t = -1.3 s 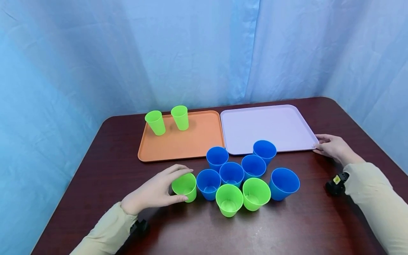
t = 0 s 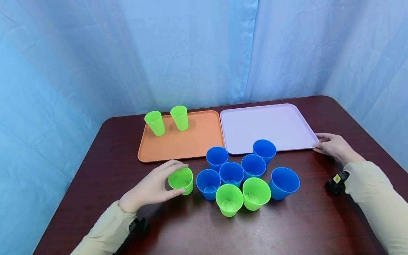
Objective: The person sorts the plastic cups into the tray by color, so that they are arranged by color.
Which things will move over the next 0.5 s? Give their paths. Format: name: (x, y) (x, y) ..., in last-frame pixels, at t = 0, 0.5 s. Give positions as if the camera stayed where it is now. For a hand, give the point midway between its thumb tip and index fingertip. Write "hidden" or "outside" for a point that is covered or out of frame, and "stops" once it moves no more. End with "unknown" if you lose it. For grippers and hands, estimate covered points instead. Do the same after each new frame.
green plastic cup: (181, 181) (180, 168)
left hand: (191, 178) (189, 168)

